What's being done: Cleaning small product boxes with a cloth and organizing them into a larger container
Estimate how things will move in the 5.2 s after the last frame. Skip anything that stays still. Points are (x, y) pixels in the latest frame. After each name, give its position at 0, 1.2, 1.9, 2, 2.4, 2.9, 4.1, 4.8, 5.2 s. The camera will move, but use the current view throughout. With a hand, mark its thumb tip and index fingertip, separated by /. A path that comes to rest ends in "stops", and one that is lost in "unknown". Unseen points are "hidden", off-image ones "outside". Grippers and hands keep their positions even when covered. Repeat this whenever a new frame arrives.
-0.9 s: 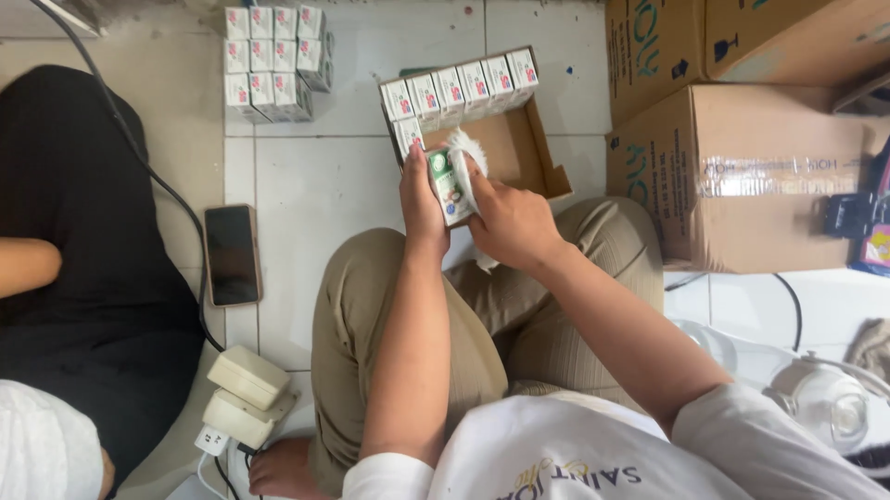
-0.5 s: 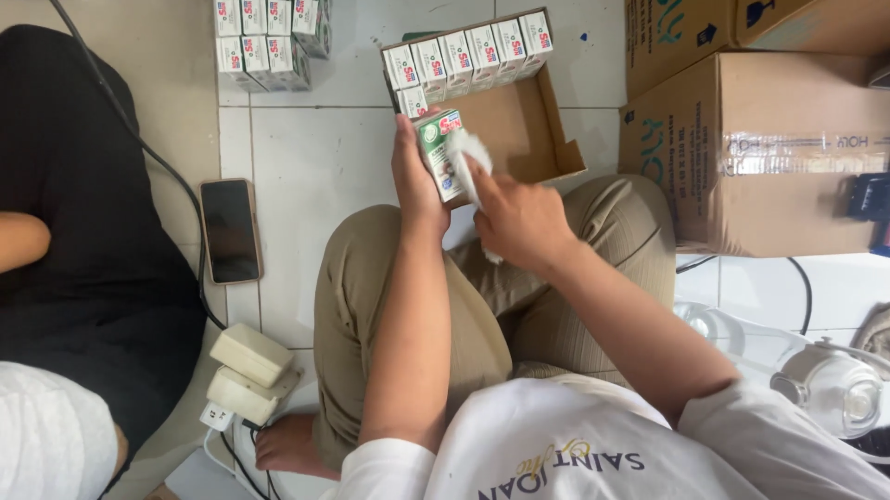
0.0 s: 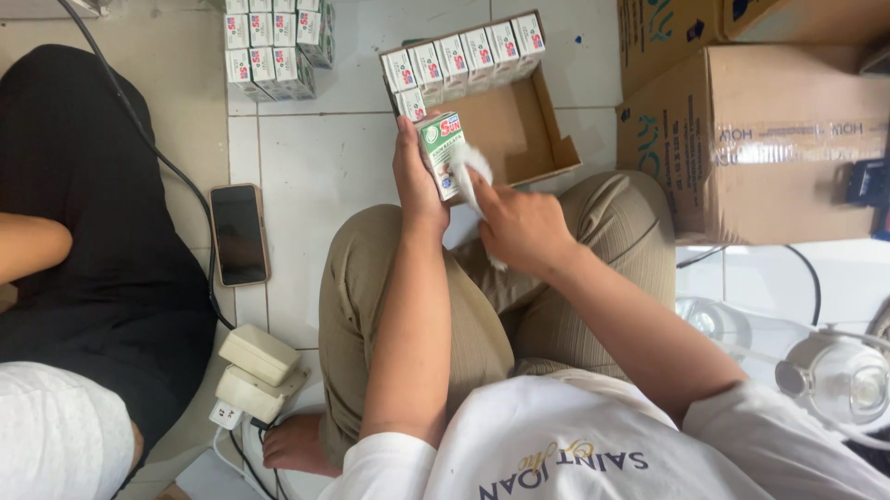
white cloth: (470, 181) (461, 200) (454, 198) (450, 207) (459, 201) (462, 185) (455, 187) (452, 197) (463, 191)
left hand: (400, 118)/(434, 113) (393, 125)/(417, 112) (391, 126)/(415, 114) (387, 129)/(415, 117) (400, 127)/(427, 122) (395, 124)/(421, 112) (406, 121)/(432, 117) (403, 124)/(427, 114) (411, 123)/(434, 123)
right hand: (489, 227)/(474, 174) (481, 238)/(465, 182) (476, 241)/(459, 188) (471, 248)/(451, 194) (482, 243)/(459, 185) (493, 231)/(469, 187) (492, 225)/(459, 178) (485, 234)/(458, 188) (486, 235)/(465, 184)

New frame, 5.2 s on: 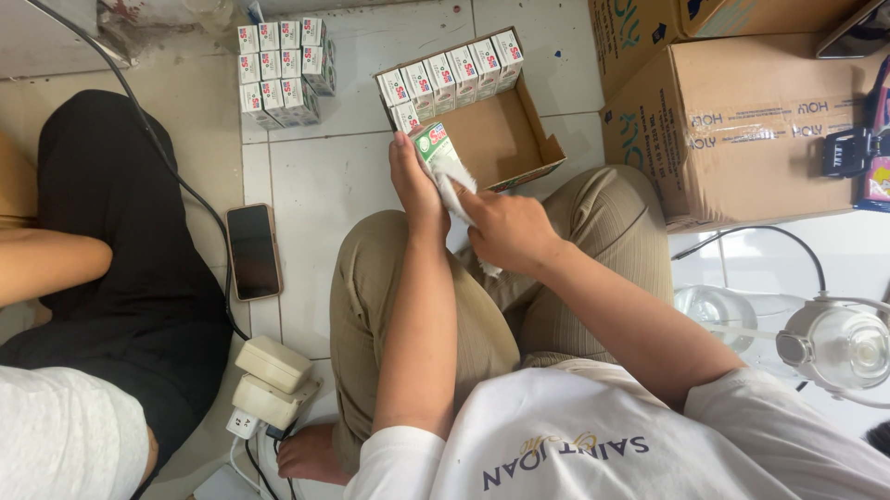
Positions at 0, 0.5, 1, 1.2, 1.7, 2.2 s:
white cloth: (455, 193) (454, 169) (450, 208) stops
left hand: (400, 132)/(422, 132) (400, 134)/(423, 126) (390, 132)/(413, 128) (388, 134)/(413, 128) (379, 137)/(409, 122) (405, 157)/(398, 130)
right hand: (480, 233)/(456, 187) (481, 213)/(460, 167) (480, 244)/(448, 189) (484, 246)/(450, 192) (486, 246)/(456, 194) (481, 247)/(458, 202)

